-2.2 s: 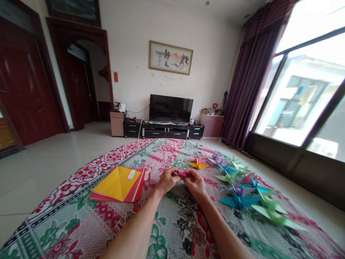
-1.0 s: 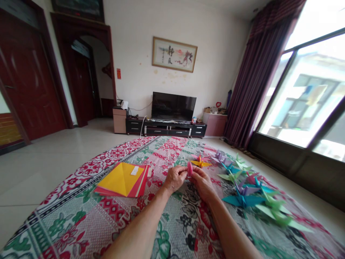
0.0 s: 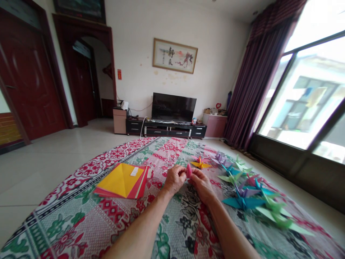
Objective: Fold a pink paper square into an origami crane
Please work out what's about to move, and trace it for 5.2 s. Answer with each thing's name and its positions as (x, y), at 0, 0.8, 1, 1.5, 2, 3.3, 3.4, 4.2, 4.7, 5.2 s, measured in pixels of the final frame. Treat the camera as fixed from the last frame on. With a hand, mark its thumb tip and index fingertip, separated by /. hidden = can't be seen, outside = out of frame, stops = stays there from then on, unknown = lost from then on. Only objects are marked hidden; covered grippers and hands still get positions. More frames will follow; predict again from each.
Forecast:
folded pink origami paper: (189, 171) (190, 172) (190, 172) (187, 172) (187, 173) (184, 170) (184, 170) (185, 177) (183, 178) (182, 179)
right hand: (190, 173)/(189, 171) (189, 174)/(190, 172) (189, 174)/(190, 174) (189, 175)/(188, 169) (189, 176)/(187, 172) (187, 173)/(189, 172) (187, 173)/(188, 173) (185, 175)/(185, 175) (183, 176)/(183, 178) (181, 181)/(182, 183)

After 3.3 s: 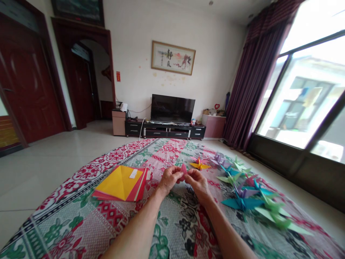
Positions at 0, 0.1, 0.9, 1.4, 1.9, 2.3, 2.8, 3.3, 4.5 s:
folded pink origami paper: (183, 171) (183, 171) (184, 178) (182, 179) (181, 180) (182, 180) (185, 171) (185, 170) (185, 174)
right hand: (186, 175)/(188, 173) (185, 174)/(187, 174) (184, 176)/(183, 177) (182, 177)/(182, 180) (179, 182)/(181, 184) (180, 182)/(181, 183) (184, 176)/(185, 174) (188, 172)/(184, 173) (186, 174)/(186, 173)

